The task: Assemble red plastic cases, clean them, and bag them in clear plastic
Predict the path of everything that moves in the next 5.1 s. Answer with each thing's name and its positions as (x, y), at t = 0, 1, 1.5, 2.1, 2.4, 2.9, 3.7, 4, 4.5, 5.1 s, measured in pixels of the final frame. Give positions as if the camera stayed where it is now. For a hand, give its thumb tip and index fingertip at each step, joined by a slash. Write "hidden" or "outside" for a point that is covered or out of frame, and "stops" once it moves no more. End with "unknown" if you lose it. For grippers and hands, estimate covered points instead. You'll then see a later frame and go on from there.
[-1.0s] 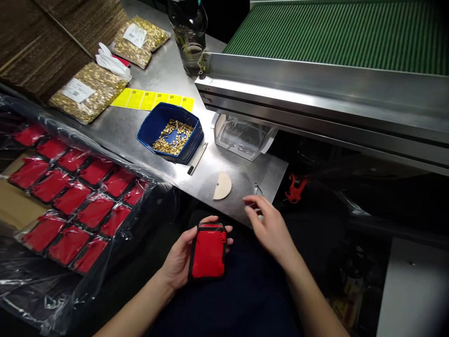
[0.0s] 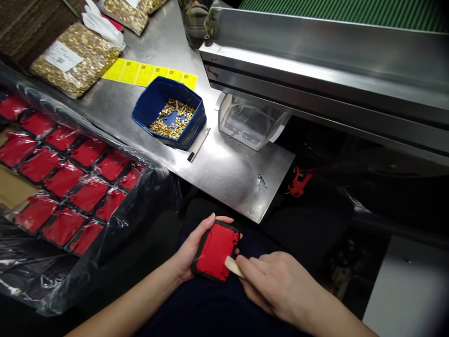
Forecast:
red and black plastic case: (216, 251) (222, 261) (220, 256) (219, 253) (222, 253) (221, 253) (219, 249) (219, 248) (207, 242) (198, 224)
beige semicircular pad: (234, 268) (226, 273) (222, 266) (229, 243) (229, 262) (216, 266) (231, 239) (230, 243) (237, 182) (231, 170)
left hand: (216, 215)/(232, 222) (222, 223)/(233, 231) (220, 221)/(231, 232) (222, 219)/(232, 231) (233, 219)/(241, 236) (231, 220)/(238, 235) (224, 216)/(234, 233) (225, 217)/(234, 232) (198, 213)/(215, 212) (190, 201)/(202, 198)
right hand: (241, 278)/(236, 269) (237, 271)/(238, 276) (234, 265)/(235, 269) (233, 261)/(235, 263) (236, 267)/(239, 271) (234, 271)/(231, 271) (235, 256)/(237, 258) (233, 260)/(236, 261) (241, 176)/(242, 175) (309, 188)/(295, 176)

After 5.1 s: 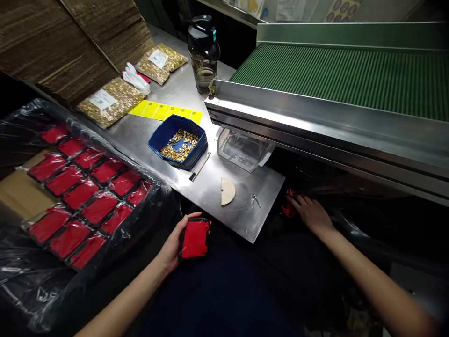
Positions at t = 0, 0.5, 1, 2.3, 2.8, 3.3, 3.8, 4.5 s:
red and black plastic case: (195, 239) (192, 246) (194, 247) (243, 228) (248, 226) (242, 219) stops
orange air blow gun: (289, 206) (276, 252) (237, 256) (285, 201) (292, 202) stops
left hand: (190, 217)/(201, 215) (186, 228)/(193, 220) (198, 259)/(200, 221) (244, 217)/(242, 211) (245, 214)/(241, 207) (241, 190)/(241, 190) (246, 141)/(241, 141) (246, 179)/(245, 180)
right hand: (302, 209)/(288, 197) (284, 252)/(272, 243) (252, 260)/(254, 259) (287, 203)/(286, 192) (307, 211)/(306, 197) (325, 231)/(323, 226) (326, 226)/(320, 221) (245, 182)/(241, 182)

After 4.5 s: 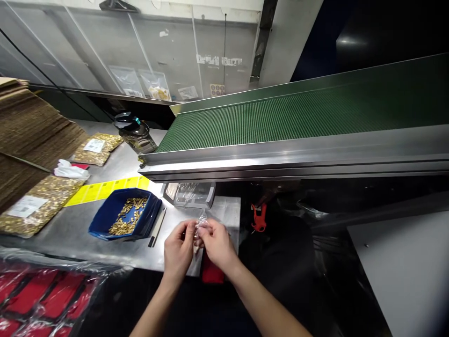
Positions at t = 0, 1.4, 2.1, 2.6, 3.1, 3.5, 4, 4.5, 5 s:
red and black plastic case: (213, 269) (213, 269) (216, 294) (221, 278) (217, 263) (225, 266) (226, 264) (217, 275) (215, 278)
clear plastic bag: (200, 227) (180, 293) (212, 265) (217, 259) (220, 255) (223, 257) (224, 265) (218, 274) (218, 277)
left hand: (196, 225)/(198, 225) (172, 273)/(169, 288) (202, 268)/(195, 288) (208, 276)/(213, 269) (221, 287)/(227, 281) (212, 282)/(217, 280) (228, 316)/(234, 320) (206, 282)/(207, 291) (201, 273)/(201, 277)
right hand: (195, 228)/(196, 228) (216, 282)/(214, 286) (231, 317)/(224, 317) (224, 293)/(223, 292) (225, 278)/(221, 276) (232, 276)/(228, 275) (234, 273)/(227, 270) (231, 277)/(225, 258) (235, 262)/(232, 269)

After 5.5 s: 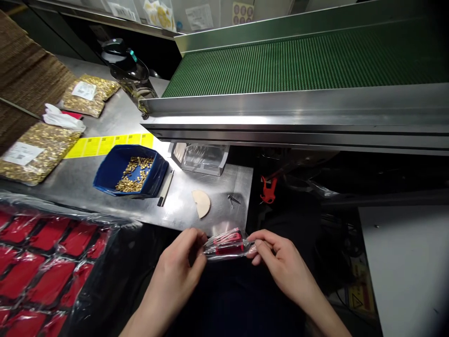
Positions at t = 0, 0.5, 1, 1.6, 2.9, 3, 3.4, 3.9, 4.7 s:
red and black plastic case: (226, 244) (231, 237) (236, 236) (238, 234) (229, 270) (229, 272) (236, 288) (251, 281) (230, 259)
clear plastic bag: (227, 244) (230, 240) (237, 237) (237, 232) (226, 265) (226, 268) (236, 285) (254, 287) (229, 258)
left hand: (202, 249)/(206, 251) (212, 254)/(224, 247) (233, 255)/(231, 225) (231, 253)/(245, 238) (208, 265)/(230, 251) (218, 288)/(228, 247) (241, 243)/(248, 252) (247, 267)/(247, 248) (227, 245)/(232, 244)
right hand: (255, 241)/(246, 239) (252, 237)/(249, 241) (250, 234)/(249, 238) (242, 245)/(235, 240) (242, 293)/(236, 301) (240, 297)/(235, 305) (245, 302)/(243, 310) (255, 249)/(249, 248) (248, 278)/(238, 287)

